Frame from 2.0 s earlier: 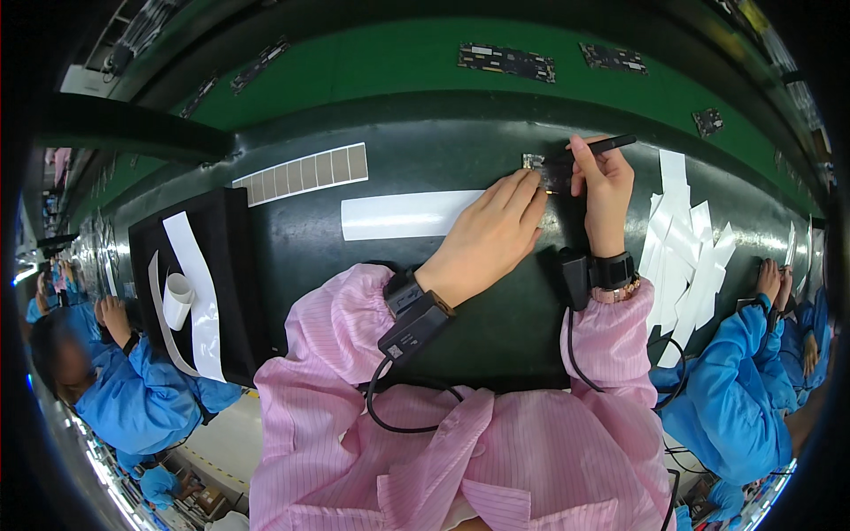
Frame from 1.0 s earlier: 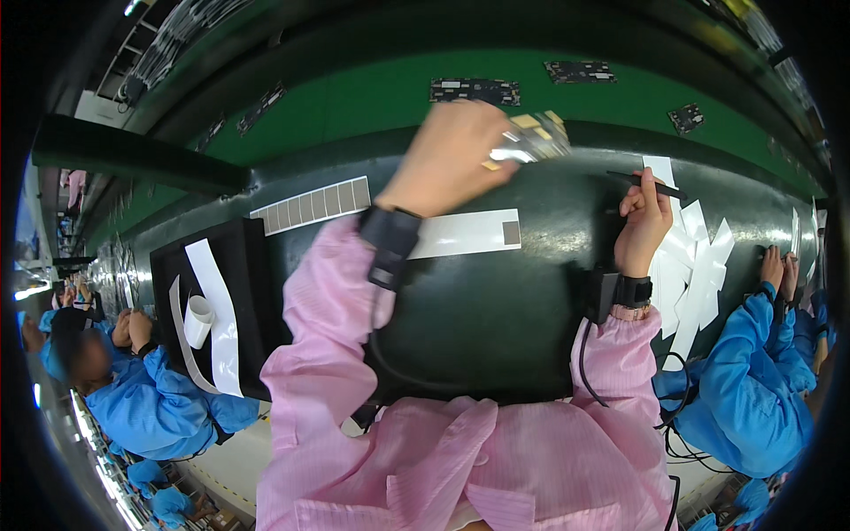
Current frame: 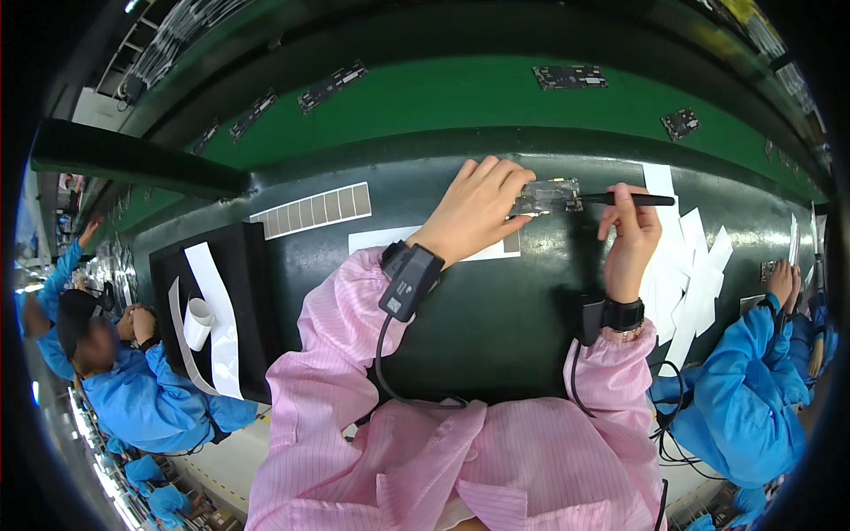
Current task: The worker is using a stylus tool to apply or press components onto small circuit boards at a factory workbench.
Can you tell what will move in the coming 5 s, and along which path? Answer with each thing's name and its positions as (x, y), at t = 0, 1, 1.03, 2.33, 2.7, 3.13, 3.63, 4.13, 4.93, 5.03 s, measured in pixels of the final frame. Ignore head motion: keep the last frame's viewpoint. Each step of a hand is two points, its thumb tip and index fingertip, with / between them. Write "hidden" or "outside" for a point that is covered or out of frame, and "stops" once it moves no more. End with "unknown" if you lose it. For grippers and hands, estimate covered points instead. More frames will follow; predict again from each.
black tweezers: (627, 199) (566, 228) (566, 228) (563, 192) (563, 184) (562, 184) (560, 185) (561, 186) (563, 223) (561, 223)
left hand: (524, 217)/(529, 177) (511, 292)/(520, 254) (510, 292)/(520, 254) (509, 278)/(517, 242) (510, 279)/(515, 239) unknown
right hand: (620, 188)/(612, 188) (541, 226)/(545, 223) (541, 226)/(545, 223) (542, 187)/(543, 194) (541, 180)/(540, 188) unknown

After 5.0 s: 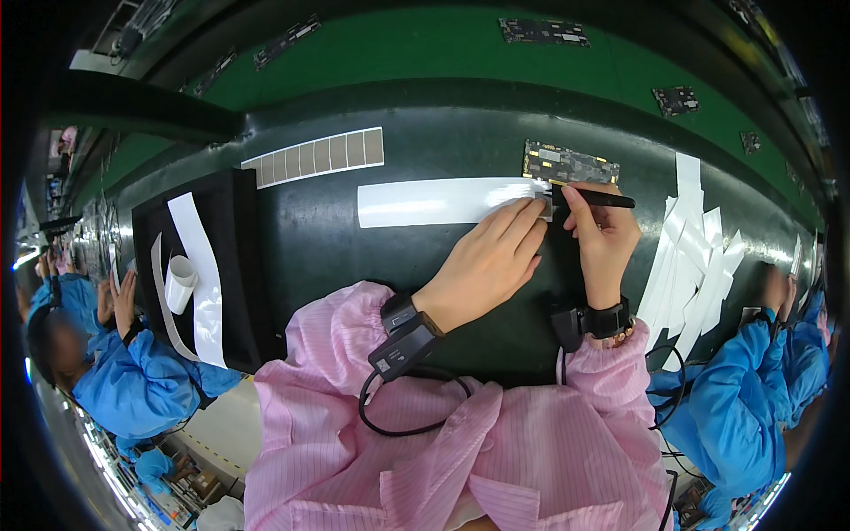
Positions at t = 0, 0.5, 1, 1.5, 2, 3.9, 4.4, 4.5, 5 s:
black tweezers: (592, 198) (591, 199) (607, 150) (593, 139) (589, 141) (650, 172) (611, 190) (608, 195) (595, 196)
small black circuit board: (543, 32) (543, 32) (543, 32) (543, 32) (543, 32) (519, 36) (559, 166) stops
left hand: (533, 262)/(542, 222) (532, 260)/(544, 220) (534, 238)/(543, 193) (527, 236)/(536, 185) (527, 238)/(534, 185) (523, 53)/(506, 18) (548, 196)/(551, 146) (542, 208)/(545, 162) (532, 259)/(545, 214)
right hand: (566, 193)/(572, 188) (565, 192)/(569, 189) (596, 137)/(587, 142) (575, 130)/(572, 139) (567, 133)/(565, 143) (650, 156)/(638, 159) (592, 183)/(592, 180) (589, 187)/(589, 186) (572, 191)/(575, 190)

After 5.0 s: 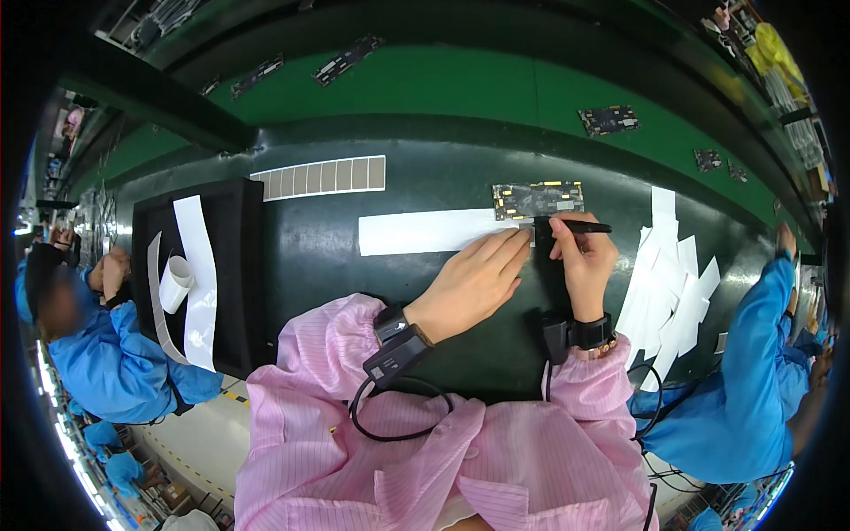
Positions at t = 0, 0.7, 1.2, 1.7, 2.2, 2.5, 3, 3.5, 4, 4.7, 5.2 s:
black tweezers: (574, 226) (586, 218) (564, 209) (563, 210) (562, 208) (563, 209) (572, 224) (585, 224) (568, 184) stops
left hand: (514, 284)/(527, 242) (516, 284)/(529, 245) (501, 278)/(511, 234) unknown
right hand: (553, 222)/(555, 221) (562, 210)/(564, 211) (545, 203)/(546, 202) (543, 203)/(544, 202) (542, 204)/(545, 201) (544, 205)/(546, 202) (550, 220)/(552, 217) (561, 216)/(562, 215) (547, 177)/(547, 180) (539, 179)/(541, 181) (545, 177)/(548, 179)

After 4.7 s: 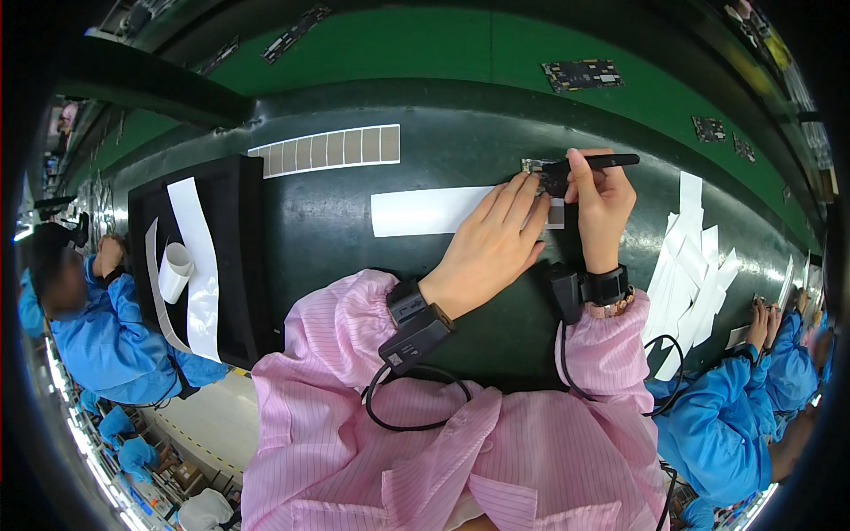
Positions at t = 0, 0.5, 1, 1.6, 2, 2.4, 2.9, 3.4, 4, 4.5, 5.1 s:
black tweezers: (594, 162) (594, 162) (584, 202) (556, 200) (582, 210) (607, 208) (605, 211) (606, 210) (607, 212) (596, 193) (590, 188)
small black circuit board: (560, 177) (561, 177) (568, 127) (421, 13) stops
small black circuit board: (582, 74) (582, 74) (582, 74) (570, 63) (583, 158) (565, 180) stops
right hand: (570, 155)/(571, 157) (575, 153)/(578, 155) (563, 200)/(561, 200) (535, 202)/(537, 203) (562, 208)/(560, 207) (588, 202)/(589, 202) (582, 205)/(585, 202) (584, 204)/(587, 205) (584, 204)/(587, 205) (575, 185)/(576, 184) (568, 182)/(571, 182)

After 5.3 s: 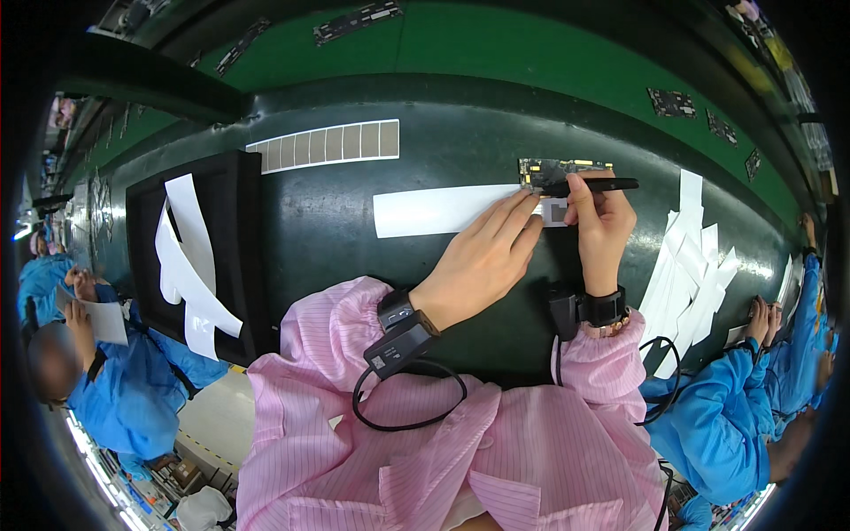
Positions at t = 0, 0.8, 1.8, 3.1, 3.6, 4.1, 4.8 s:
black tweezers: (590, 186) (611, 202) (606, 181) (606, 158) (546, 238) (535, 246) (548, 241)
small black circuit board: (564, 177) (564, 177) (564, 177) (555, 177) (539, 91) (422, 18) (422, 18)
small black circuit board: (671, 102) (671, 102) (671, 102) (671, 102) (671, 102) (623, 82) (580, 174)
right hand: (569, 179)/(572, 178) (587, 193)/(590, 191) (587, 172)/(586, 171) (584, 149)/(585, 150) (530, 254)/(534, 255) (521, 265)/(529, 264) (531, 257)/(535, 253)

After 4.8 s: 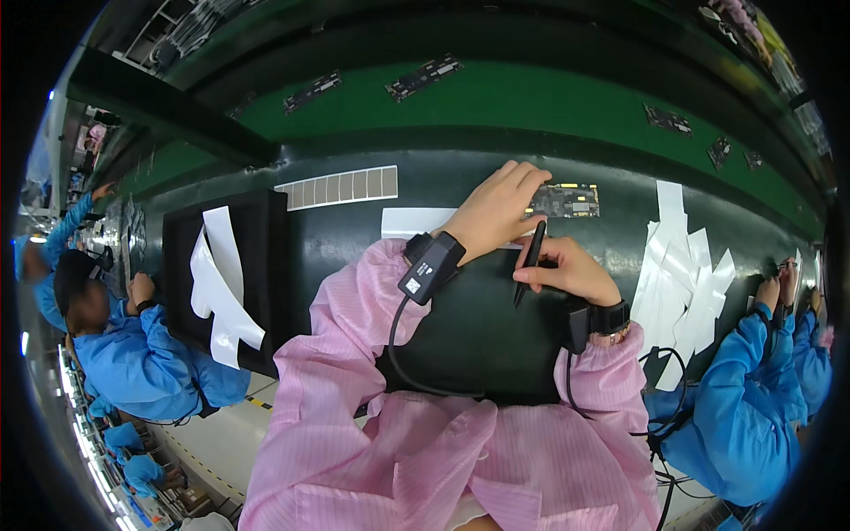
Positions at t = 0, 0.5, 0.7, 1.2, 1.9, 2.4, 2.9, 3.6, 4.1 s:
black tweezers: (530, 262) (588, 232) (588, 233) (588, 232) (593, 227) (581, 201) (578, 204) (585, 222) (575, 222)
left hand: (540, 218)/(548, 179) (528, 299)/(540, 260) (530, 298)/(540, 256) (529, 299)/(540, 254) (531, 296)/(542, 250) (527, 286)/(537, 241) (521, 277)/(528, 231) (522, 282)/(530, 241) (521, 283)/(532, 245)
right hand: (515, 277)/(520, 274) (568, 231)/(573, 229) (566, 232)/(570, 229) (565, 230)/(568, 228) (569, 221)/(572, 221) (561, 196)/(563, 197) (557, 200)/(560, 198) (562, 217)/(566, 215) (550, 219)/(554, 217)

